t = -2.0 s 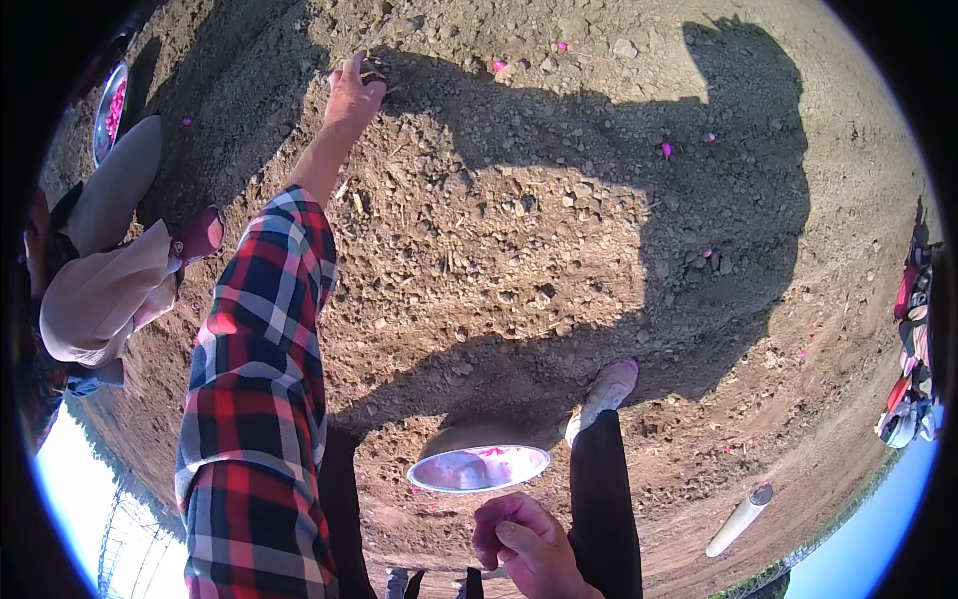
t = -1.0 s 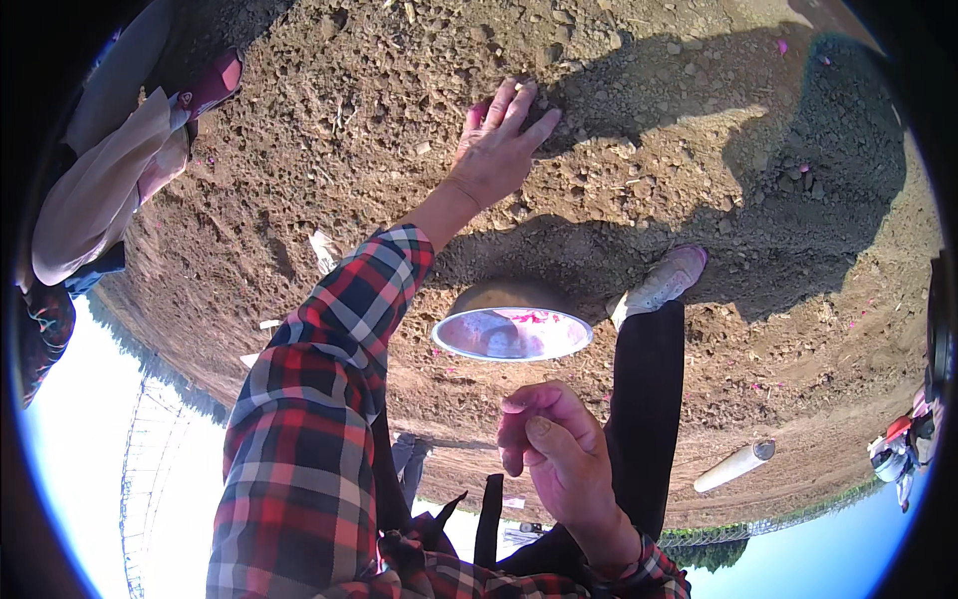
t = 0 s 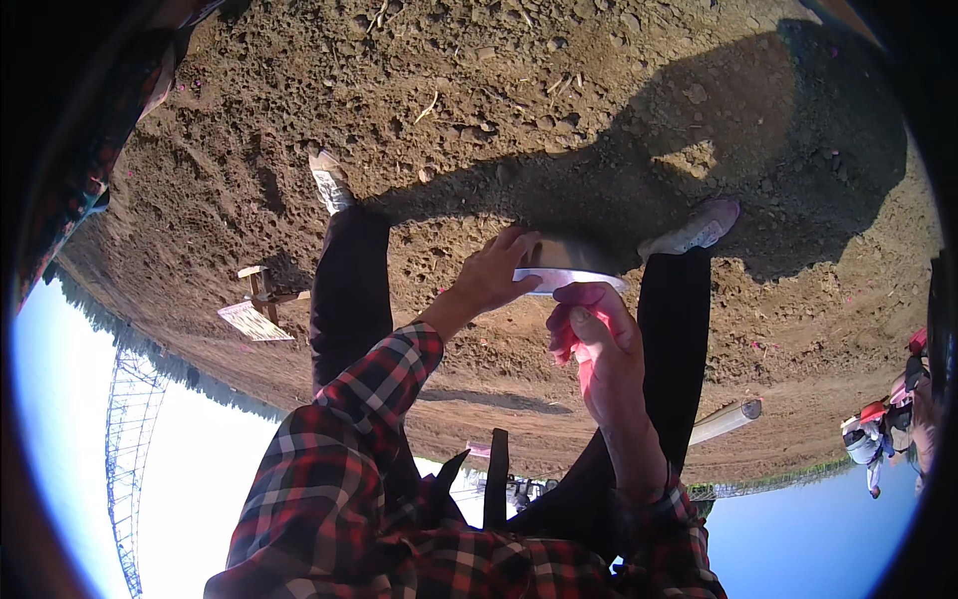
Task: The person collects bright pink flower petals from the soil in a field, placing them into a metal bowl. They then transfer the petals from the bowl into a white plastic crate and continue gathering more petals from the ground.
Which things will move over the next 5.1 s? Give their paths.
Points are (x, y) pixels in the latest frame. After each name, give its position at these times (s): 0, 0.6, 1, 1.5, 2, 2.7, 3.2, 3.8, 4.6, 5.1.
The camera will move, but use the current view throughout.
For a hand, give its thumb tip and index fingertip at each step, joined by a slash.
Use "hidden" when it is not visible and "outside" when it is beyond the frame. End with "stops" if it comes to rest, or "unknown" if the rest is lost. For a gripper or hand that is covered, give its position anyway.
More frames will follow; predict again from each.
metal bowl with pink petals: (569, 271) (549, 299) (566, 420) (468, 464) (468, 527) (394, 574) (212, 549) (174, 499) (193, 376) (358, 431)
left hand: (532, 275)/(532, 232) (452, 311)/(449, 264) (477, 463)/(464, 406) (382, 479)/(361, 428) (366, 559)/(335, 507) (300, 543)/(278, 517) (225, 539)/(217, 500) (213, 511)/(209, 465) (218, 456)/(219, 425) (242, 386)/(237, 368)
right hand: (579, 309)/(561, 298) (674, 419)/(685, 403) (702, 393)/(707, 380) (614, 510)/(646, 476) (634, 576)/(656, 530) outside outside outside (231, 506)/(247, 482) (446, 590)/(459, 582)

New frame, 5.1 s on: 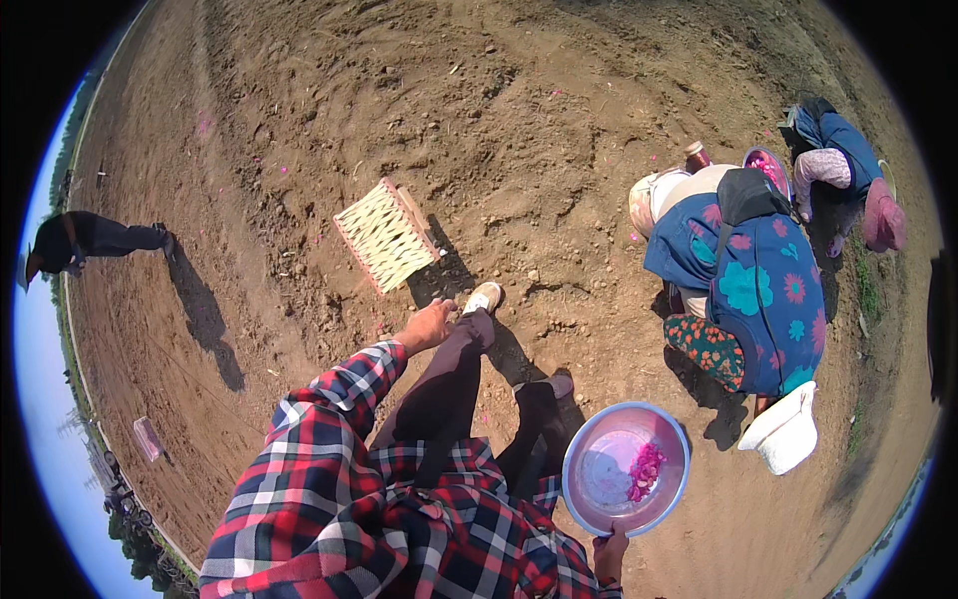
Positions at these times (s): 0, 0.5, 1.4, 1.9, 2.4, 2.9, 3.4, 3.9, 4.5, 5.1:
metal bowl with pink petals: (626, 469) (573, 449) (533, 433) (552, 449) (577, 536) (560, 565) (581, 579) (598, 596) (637, 575) (621, 555)
wooden folding stool with woven seat: (388, 235) (389, 232) (340, 268) (315, 298) (405, 369) (501, 426) (567, 460) (611, 480) (564, 494) (568, 489)
left hand: (448, 327)/(453, 309) (416, 258)/(425, 244) (334, 309)/(351, 294) (338, 361)/(349, 336) (462, 452)/(470, 425) (555, 472)/(567, 454) (587, 519)/(597, 504) (596, 516)/(603, 501) (557, 527)/(558, 509) (570, 504)/(576, 489)
right hand: (615, 522)/(614, 520) (562, 496)/(560, 487) (528, 485)/(523, 482) (518, 499)/(518, 491) (538, 560)/(534, 557) (523, 573)/(520, 568) (548, 593)/(546, 588) outside outside/(617, 597) (613, 583)/(611, 582)

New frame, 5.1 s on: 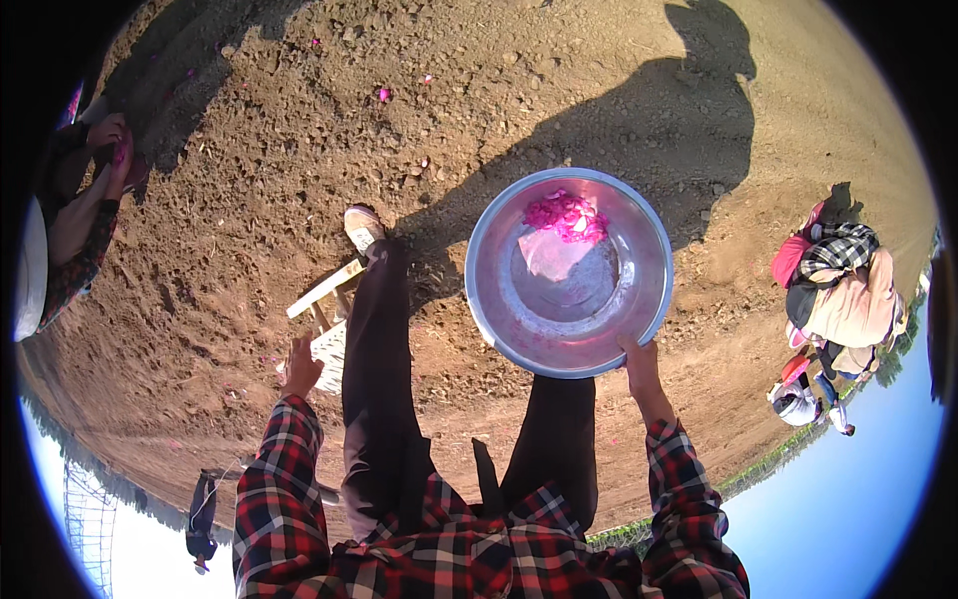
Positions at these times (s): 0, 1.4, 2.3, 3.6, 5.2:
metal bowl with pink petals: (569, 273) (537, 268) (523, 263) stops
pale pink petal: hidden hidden (540, 196) (544, 148) (537, 146)
left hand: (324, 355)/(312, 331) (490, 308)/(484, 301) (484, 311)/(480, 308) stops
right hand: (619, 337)/(619, 334) (513, 238)/(518, 229) (540, 207)/(542, 199) (539, 152)/(547, 147) (517, 225)/(517, 217)

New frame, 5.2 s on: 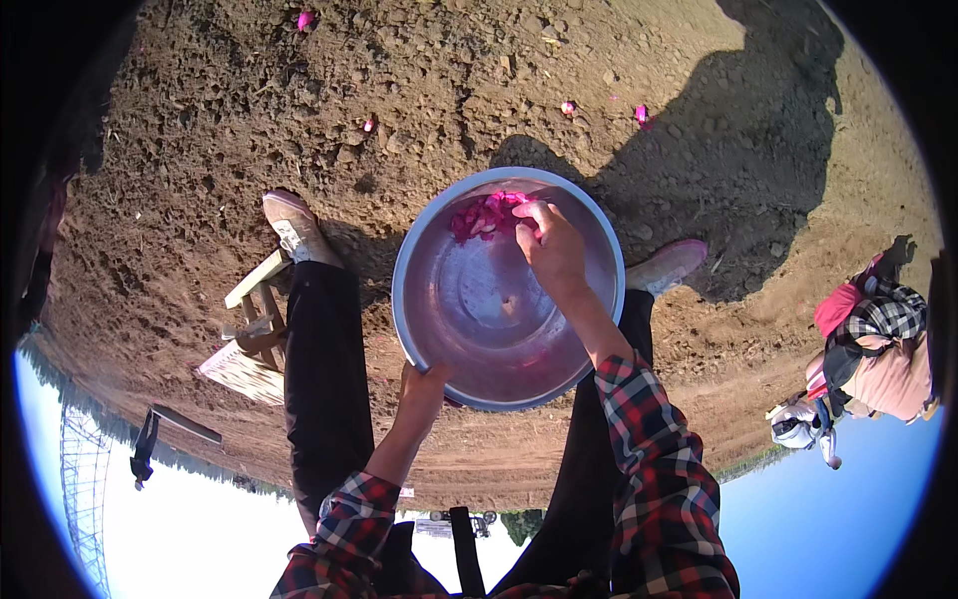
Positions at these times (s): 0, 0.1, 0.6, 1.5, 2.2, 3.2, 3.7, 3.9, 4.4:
pale pink petal: hidden hidden hidden (515, 122) (493, 114) stops
pale pink petal: hidden hidden hidden hidden (519, 148) (435, 137) (429, 130) (428, 131) (379, 123)
left hand: (450, 364)/(448, 353) (451, 363)/(446, 351) (454, 367)/(447, 354) (454, 366)/(451, 357) (450, 365)/(451, 354) (453, 369)/(456, 362) stops
right hand: (518, 230)/(520, 216) (496, 231)/(500, 214) (464, 259)/(471, 240) (503, 120)/(517, 117) (508, 148)/(514, 142) (435, 138)/(442, 134) (430, 125)/(443, 123) (425, 129)/(444, 120) (372, 130)/(388, 121)

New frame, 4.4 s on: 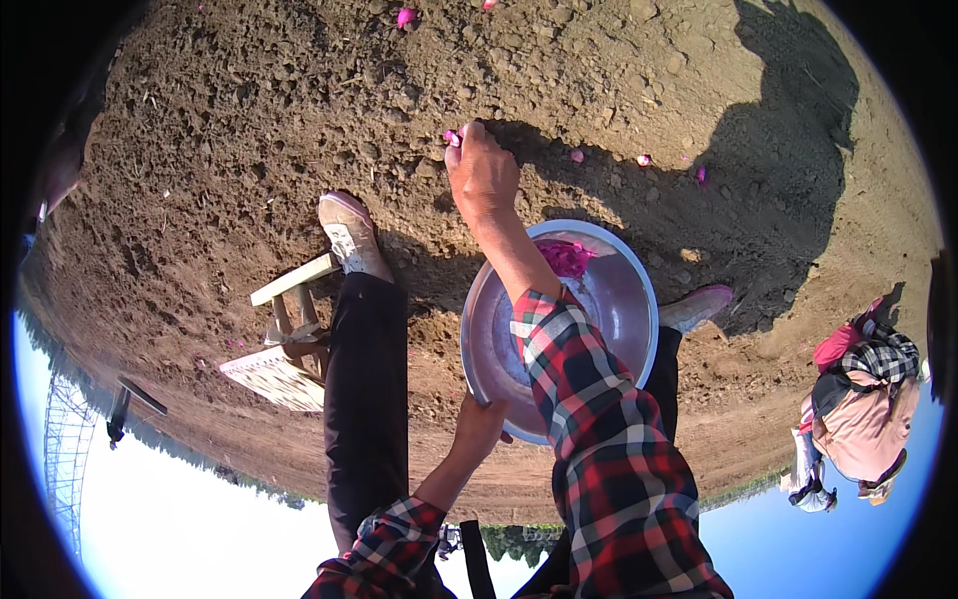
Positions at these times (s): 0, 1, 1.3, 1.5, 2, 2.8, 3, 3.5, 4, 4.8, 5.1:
pale pink petal: (457, 141) (457, 154) (457, 157) (458, 148) (476, 150) (509, 154) stops
bright pink petal: hidden hidden hidden hidden hidden hidden hidden (575, 269) (557, 88) (569, 30) (575, 23)
right hand: (449, 147)/(466, 140) (454, 159)/(467, 139) (458, 161)/(468, 144) (460, 153)/(473, 145) (455, 154)/(460, 135) (528, 268)/(535, 254) (539, 286)/(547, 268) (567, 274)/(568, 259) (558, 77)/(561, 73) (566, 39)/(577, 24) (580, 5)/(595, 2)

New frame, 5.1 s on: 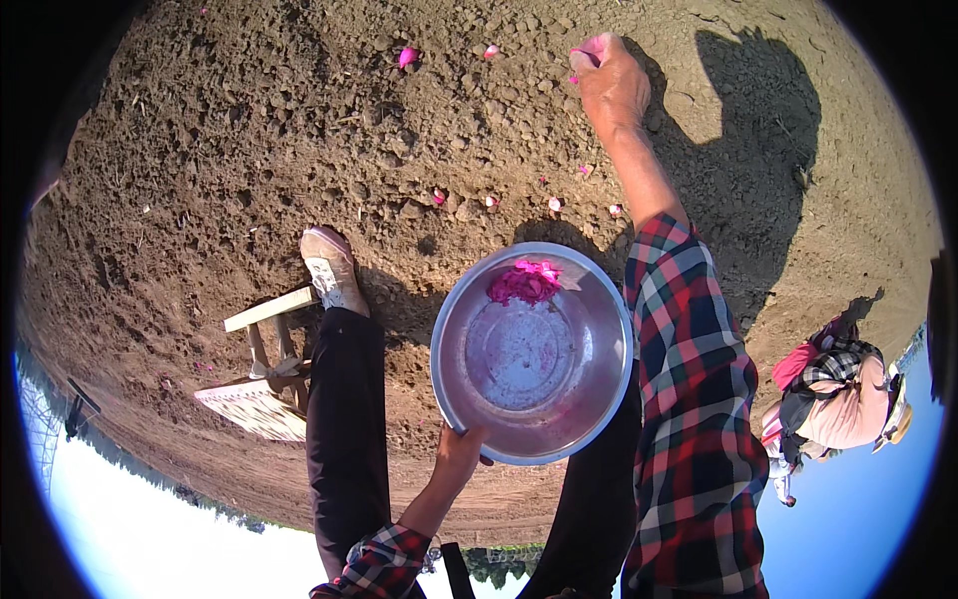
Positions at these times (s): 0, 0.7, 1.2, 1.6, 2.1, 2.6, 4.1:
metal bowl with pink petals: (531, 353) (529, 349) (525, 352) (526, 352) (529, 352) (526, 355) (531, 381)
bright pink petal: (566, 76) (583, 62) stops
bright pink petal: hidden hidden (539, 289) (664, 97) (650, 79) hidden (648, 79)
right hand: (573, 56)/(587, 54) (539, 277)/(544, 268) (528, 290)/(536, 277) (655, 93)/(661, 89) (643, 80)/(655, 76) (515, 317)/(520, 304) (610, 267)/(610, 255)

